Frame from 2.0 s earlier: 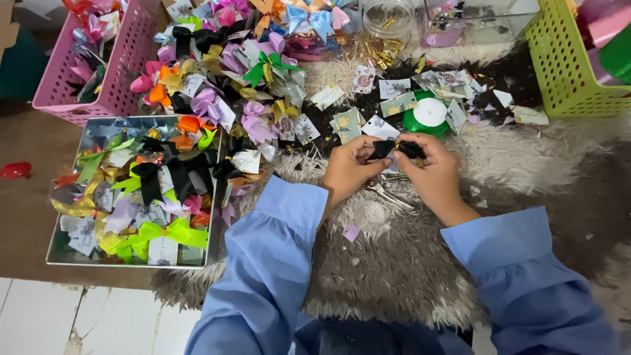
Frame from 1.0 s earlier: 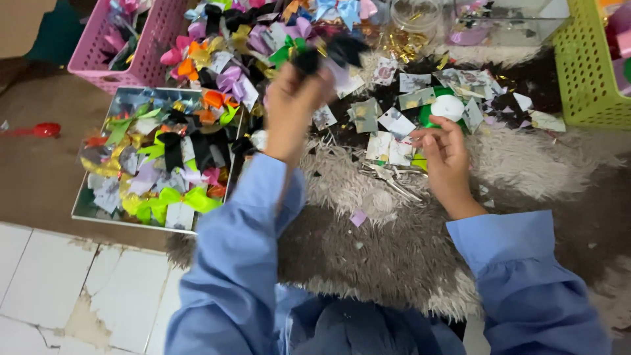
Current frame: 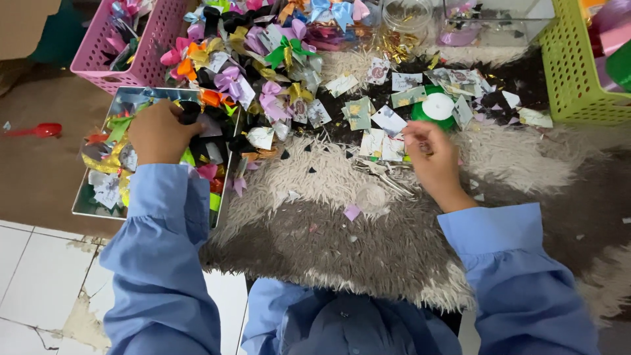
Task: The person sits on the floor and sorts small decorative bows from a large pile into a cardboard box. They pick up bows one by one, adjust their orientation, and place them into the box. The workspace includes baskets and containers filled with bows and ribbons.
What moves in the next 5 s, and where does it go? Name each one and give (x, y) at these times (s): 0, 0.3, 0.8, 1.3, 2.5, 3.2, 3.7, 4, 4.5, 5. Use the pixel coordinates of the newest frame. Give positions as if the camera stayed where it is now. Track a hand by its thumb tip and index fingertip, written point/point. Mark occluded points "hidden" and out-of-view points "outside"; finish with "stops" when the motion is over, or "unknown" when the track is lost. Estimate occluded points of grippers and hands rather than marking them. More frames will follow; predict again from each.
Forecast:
black ribbon bow with tag: (197, 116) (202, 117) (215, 118) stops
thin green ribbon spool: (435, 109) (435, 109) (435, 109) (442, 106) (493, 86) stops
bunch of small paper tags: (387, 118) (387, 118) (398, 119) (428, 120) (493, 128) stops
small metal snips: (386, 177) (375, 169) (392, 158) hidden hidden hidden hidden hidden hidden hidden
left hand: (203, 129)/(178, 117) (261, 110)/(225, 74) (370, 148)/(359, 113) (400, 116)/(413, 103) outside (192, 43)/(188, 47) (181, 10)/(181, 16) outside outside outside
right hand: (407, 139)/(409, 124) (366, 188)/(373, 157) (398, 176)/(403, 158) (470, 153)/(476, 130) (365, 136)/(370, 130) (376, 111)/(376, 126) (377, 118)/(378, 133) (376, 118)/(378, 133) (377, 117)/(379, 132) (376, 124)/(375, 130)

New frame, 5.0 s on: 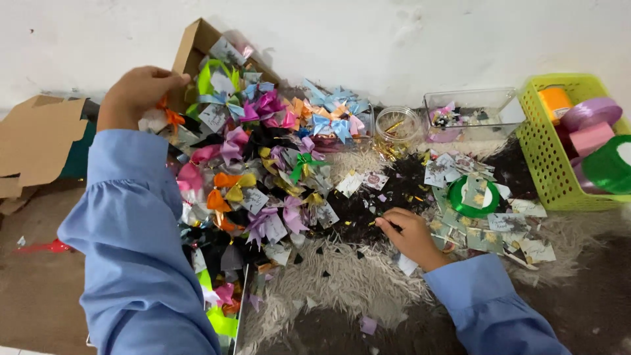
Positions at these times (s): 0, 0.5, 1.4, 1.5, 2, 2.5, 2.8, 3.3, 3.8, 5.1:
open brown cardboard box: (219, 64) (220, 78) (388, 156) (399, 195) (406, 223) (392, 204) (386, 197) (399, 215) (392, 202) (402, 245)
thin green ribbon spool: (474, 195) (474, 195) (474, 195) (474, 195) (474, 195) (474, 195) (474, 195) (474, 195) (474, 195) (491, 162)
bunch of small paper tags: (483, 225) (483, 225) (483, 225) (483, 225) (483, 225) (483, 225) (483, 225) (545, 238) (535, 243) (535, 243)
white paper tag: (407, 264) (407, 264) (407, 264) (406, 269) (401, 296) (394, 326) (390, 347) (480, 247) (500, 245) (500, 245)
left hand: (190, 76)/(175, 85) (210, 92)/(183, 64) (298, 171)/(271, 163) (321, 200)/(318, 202) (333, 208)/(334, 220) (299, 196)/(331, 205) (295, 193)/(330, 199) (308, 209)/(335, 210) (306, 199)/(332, 200) (335, 229)/(334, 235)
right hand: (379, 223)/(378, 226) (378, 221)/(382, 229) (419, 240)/(424, 236) (448, 243)/(450, 241) (457, 250)/(455, 233) (434, 246)/(437, 247) (385, 333)/(368, 334) (497, 243)/(490, 237) (371, 340)/(359, 334) (477, 189)/(469, 181)

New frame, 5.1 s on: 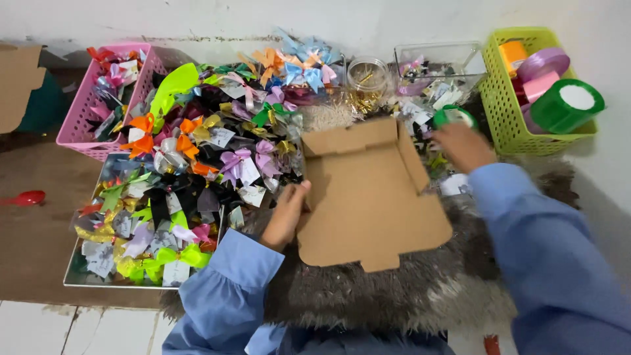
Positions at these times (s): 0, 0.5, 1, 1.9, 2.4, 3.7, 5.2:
open brown cardboard box: (370, 195) (371, 216) (370, 218) (367, 218) (368, 217) (369, 216) (374, 190)
thin green ribbon spool: (455, 119) (466, 131) (470, 137) stops
left hand: (308, 182)/(308, 191) (330, 211)/(310, 187) (318, 216)/(306, 186) (339, 156)/(339, 159) (339, 158)/(339, 158) (336, 149)/(325, 139) (295, 163)/(288, 149)
right hand: (442, 148)/(435, 140) (447, 147)/(454, 158) (361, 177)/(358, 147) (359, 160)/(361, 151) (378, 161)/(376, 154) (379, 163)/(377, 137) (373, 167)/(386, 146)

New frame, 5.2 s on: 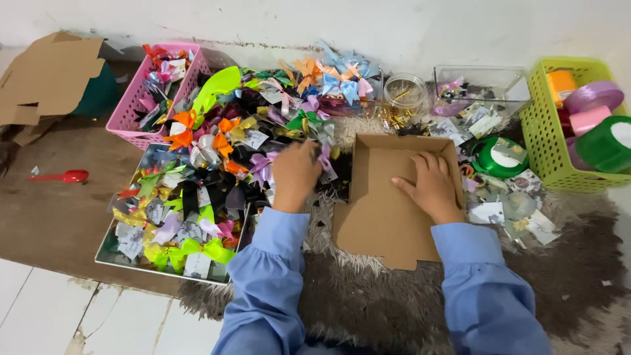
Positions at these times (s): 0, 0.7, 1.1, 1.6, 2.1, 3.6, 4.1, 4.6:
lilac bow with white tag: hidden (381, 153) (387, 156) (362, 134) (407, 162) (410, 171) (417, 164) (418, 169)
lilac bow with grey-green tag: hidden (398, 163) (405, 163) (408, 170) (397, 210) stops
left hand: (320, 165)/(316, 151) (390, 171)/(391, 136) (382, 147)/(382, 134) (351, 127)/(348, 121) (398, 159)/(399, 145) (409, 177)/(411, 163) (408, 166)/(408, 151) (407, 174)/(408, 155)
right hand: (397, 178)/(413, 158) (400, 174)/(409, 161) (405, 173)/(415, 155) (416, 176)/(423, 162) (416, 176)/(426, 150) (430, 168)/(430, 168) (424, 168)/(438, 154) (427, 164)/(431, 163)

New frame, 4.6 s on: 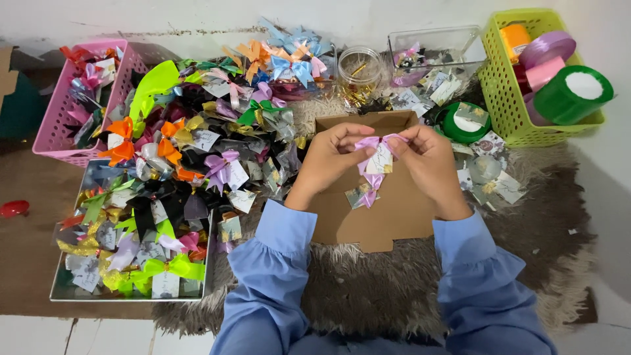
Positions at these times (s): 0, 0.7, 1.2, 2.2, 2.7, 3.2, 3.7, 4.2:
lilac bow with white tag: (380, 148) (351, 152) (334, 125) stops
gold ribbon bow with tag: hidden (194, 131) (194, 131) (194, 131) (194, 131) (191, 133) (290, 94) (383, 110)
left hand: (372, 153)/(370, 133) (266, 105)/(274, 98) (274, 106)/(281, 102) (281, 108)/(288, 102) (291, 110)/(294, 104) (207, 154)/(194, 132) (280, 107)/(290, 104) (351, 140)/(345, 112)
right hand: (391, 140)/(395, 138) (363, 144)/(365, 138) (346, 122)/(347, 119) (345, 123)/(350, 114) (354, 113)/(363, 95) (462, 108)/(454, 98) (380, 130)/(358, 129) (379, 129)/(384, 127)

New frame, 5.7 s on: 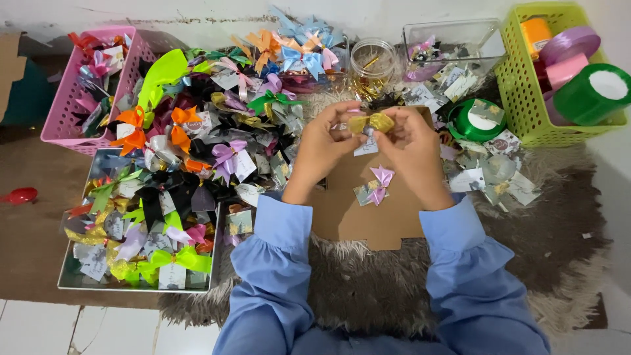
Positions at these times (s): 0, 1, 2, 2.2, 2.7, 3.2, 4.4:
gold ribbon bow with tag: (371, 125) (352, 126) (350, 124) (351, 125) (344, 126) (344, 126) hidden
orange ribbon bow with tag: (182, 126) (182, 126) (182, 126) (182, 126) (182, 126) (200, 122) (371, 133)
left hand: (366, 140)/(359, 102) (302, 101)/(301, 88) (304, 101)/(303, 89) (305, 101)/(304, 90) (243, 108)/(243, 98) (211, 128)/(187, 117) (383, 144)/(381, 112)
right hand: (377, 134)/(383, 116) (356, 134)/(365, 118) (359, 134)/(370, 105) (357, 134)/(370, 105) (403, 109)/(419, 96) (436, 101)/(444, 95) (387, 133)/(395, 117)

